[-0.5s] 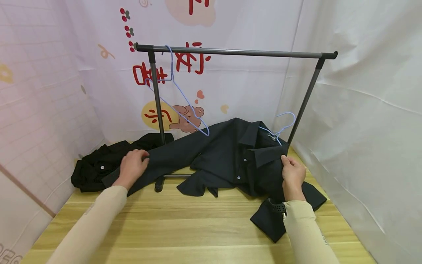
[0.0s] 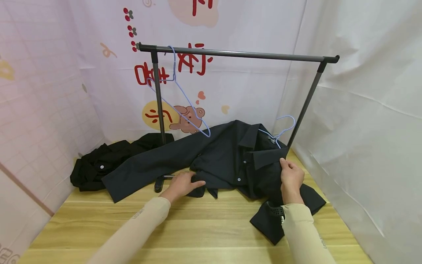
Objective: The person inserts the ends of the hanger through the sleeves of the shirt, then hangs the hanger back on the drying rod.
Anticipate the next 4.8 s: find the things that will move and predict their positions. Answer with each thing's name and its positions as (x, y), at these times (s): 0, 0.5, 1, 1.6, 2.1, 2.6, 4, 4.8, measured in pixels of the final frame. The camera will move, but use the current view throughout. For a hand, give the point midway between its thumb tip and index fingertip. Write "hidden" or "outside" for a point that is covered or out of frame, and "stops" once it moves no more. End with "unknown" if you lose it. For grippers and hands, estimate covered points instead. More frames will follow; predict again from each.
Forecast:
dark gray button-up shirt: (228, 160) (226, 161) (223, 162) (222, 168) (224, 169) (224, 171) (220, 165) (223, 169)
light blue wire hanger: (275, 139) (276, 140) (282, 140) (286, 142) (287, 142) (287, 143) (293, 143) (287, 142)
left hand: (199, 179) (188, 175) (141, 154) (161, 163) (178, 182) unknown
right hand: (284, 160) (285, 161) (288, 161) (291, 163) (291, 164) (291, 165) (296, 164) (290, 163)

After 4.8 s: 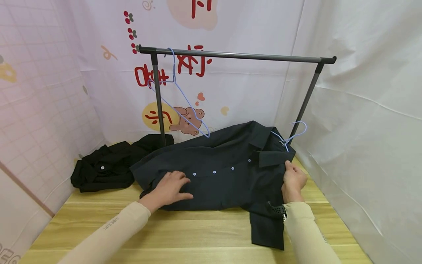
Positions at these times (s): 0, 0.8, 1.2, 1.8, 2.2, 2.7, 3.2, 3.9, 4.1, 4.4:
dark gray button-up shirt: (223, 169) (223, 166) (223, 166) (223, 166) (223, 166) (223, 172) (224, 170) (225, 178) stops
light blue wire hanger: (286, 142) (285, 138) (280, 134) (280, 134) (281, 134) (282, 135) (288, 140) (291, 140) stops
left hand: (189, 189) (182, 185) (216, 197) (265, 247) (248, 232) (186, 190) (131, 191) (147, 187) (147, 181) unknown
right hand: (289, 163) (290, 156) (287, 153) (286, 153) (287, 153) (287, 154) (289, 158) (297, 161) stops

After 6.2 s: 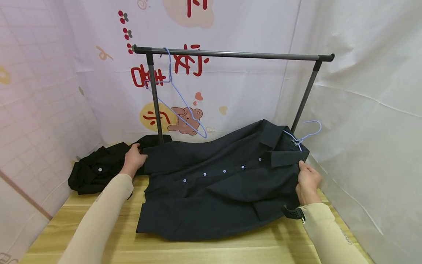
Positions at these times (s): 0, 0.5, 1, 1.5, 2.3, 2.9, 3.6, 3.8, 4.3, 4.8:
dark gray button-up shirt: (228, 179) (228, 179) (226, 173) (227, 178) (227, 177) (240, 169) (274, 144) (280, 142) (278, 154) (279, 154)
light blue wire hanger: (298, 142) (298, 142) (302, 142) (297, 140) (294, 137) (295, 116) (329, 67) (328, 63) (306, 85) (305, 84)
left hand: (139, 146) (154, 178) (137, 147) (137, 154) (159, 122) stops
right hand: (302, 161) (301, 161) (305, 160) (302, 160) (300, 157) (310, 134) (353, 82) (353, 74) (327, 99) (327, 90)

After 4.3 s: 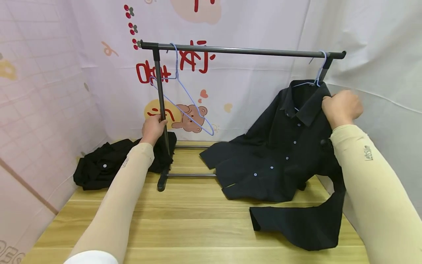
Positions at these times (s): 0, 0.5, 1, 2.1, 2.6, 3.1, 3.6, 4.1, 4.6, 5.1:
black button-up shirt: (115, 161) (115, 161) (115, 161) (115, 161) (124, 160) (123, 160) (123, 159) (133, 162) (147, 166) (186, 166)
left hand: (165, 121) (165, 121) (165, 121) (122, 145) (117, 167) unknown
right hand: (338, 98) (339, 89) (315, 87) (205, 160) (191, 172) (194, 172) (198, 171) (200, 172) (191, 171) (195, 161)

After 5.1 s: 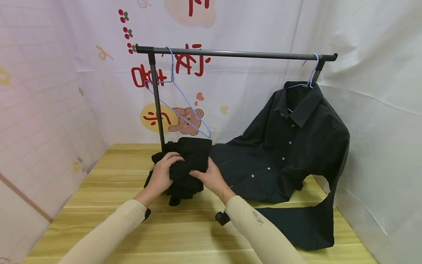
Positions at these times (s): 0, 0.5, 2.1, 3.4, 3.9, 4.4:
black button-up shirt: (183, 169) (212, 187) (216, 188) (214, 173) (205, 170) hidden
left hand: (183, 166) (191, 186) (207, 171) (159, 159) (149, 132) unknown

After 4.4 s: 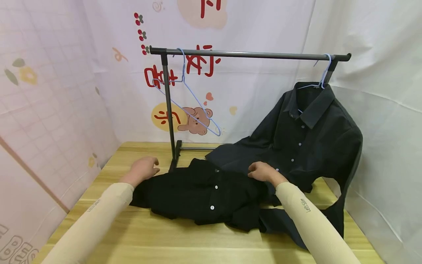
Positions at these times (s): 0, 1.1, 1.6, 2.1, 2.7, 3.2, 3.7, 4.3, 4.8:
light blue wire hanger: (188, 101) (188, 101) (188, 101) (188, 101) (188, 101) (184, 99) (194, 90) (239, 130) (253, 156)

